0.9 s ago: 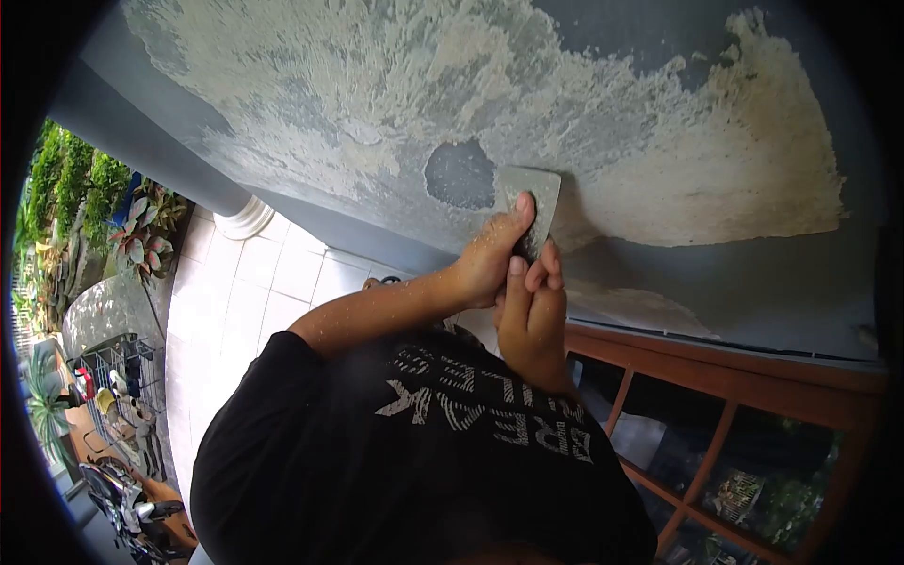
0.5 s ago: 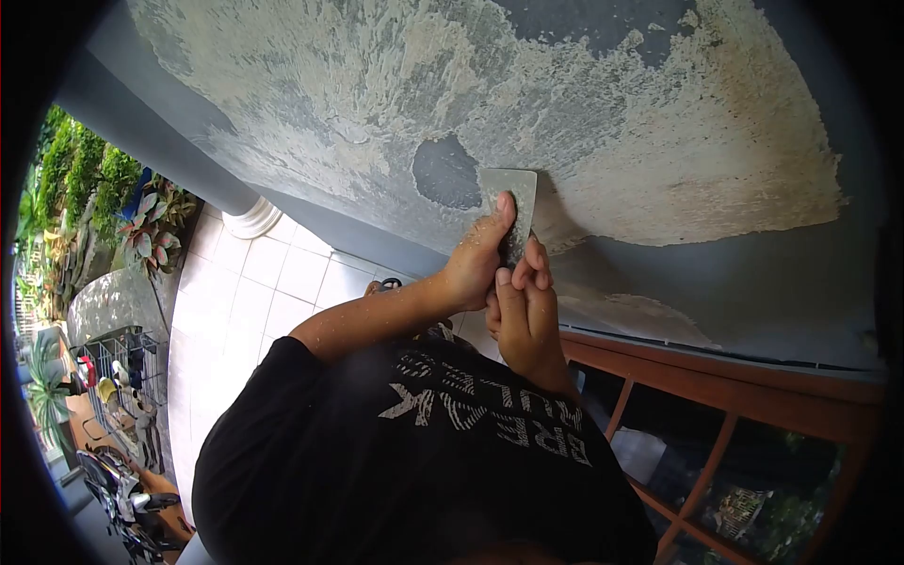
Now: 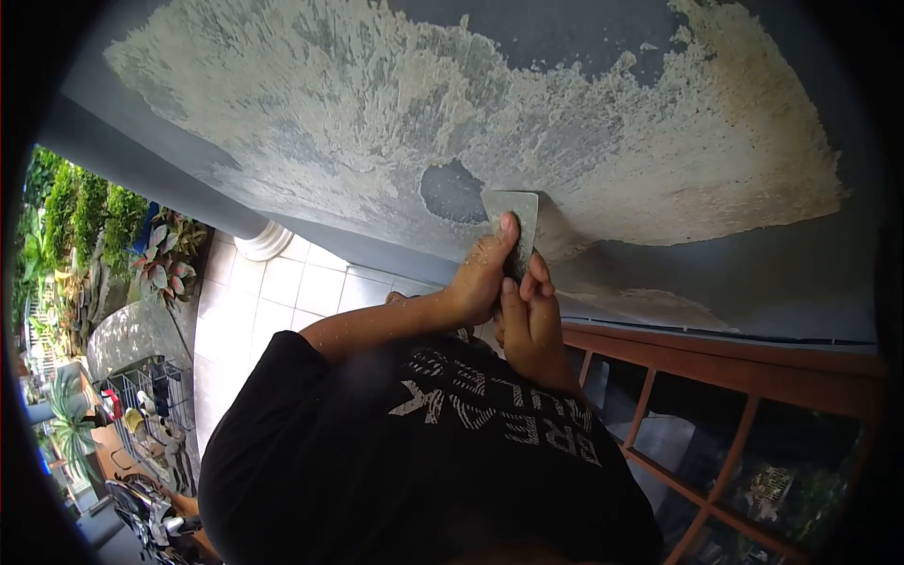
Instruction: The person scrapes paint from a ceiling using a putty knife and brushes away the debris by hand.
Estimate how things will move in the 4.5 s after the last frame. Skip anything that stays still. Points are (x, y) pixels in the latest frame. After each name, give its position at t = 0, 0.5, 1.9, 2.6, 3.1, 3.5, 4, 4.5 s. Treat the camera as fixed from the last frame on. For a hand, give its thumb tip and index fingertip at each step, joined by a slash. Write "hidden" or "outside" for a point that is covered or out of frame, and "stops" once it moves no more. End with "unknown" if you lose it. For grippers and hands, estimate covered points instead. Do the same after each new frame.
metal putty knife: (518, 233) (522, 224) (513, 234) (499, 216) (510, 238) (496, 241) (512, 223) (501, 211)
left hand: (498, 209)/(534, 274) (508, 200)/(537, 269) (508, 244)/(536, 270) (496, 230)/(531, 245) (393, 206)/(394, 168) (435, 183)/(423, 122) unknown
right hand: (504, 286)/(509, 273) (508, 263)/(499, 260) (503, 274)/(505, 257) (499, 262)/(502, 257) (507, 261)/(488, 283) (485, 260)/(468, 279) (498, 244)/(471, 263) (486, 237)/(461, 258)

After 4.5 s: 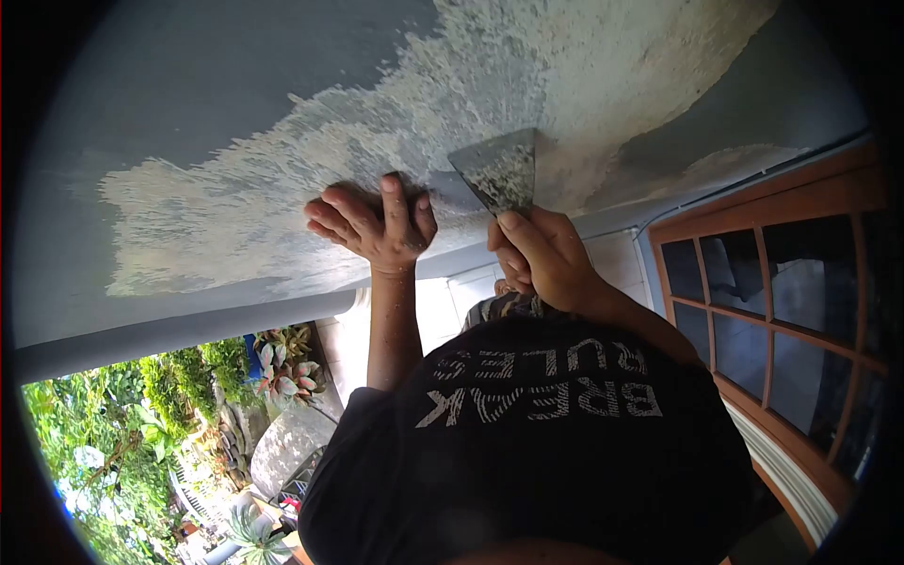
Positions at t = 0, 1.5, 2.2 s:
metal putty knife: (504, 184) (472, 124) (626, 29)
left hand: (430, 204)/(384, 170) (424, 202)/(390, 174) (413, 194)/(392, 174)
right hand: (507, 216)/(498, 248) (479, 183)/(468, 253) (624, 80)/(578, 151)

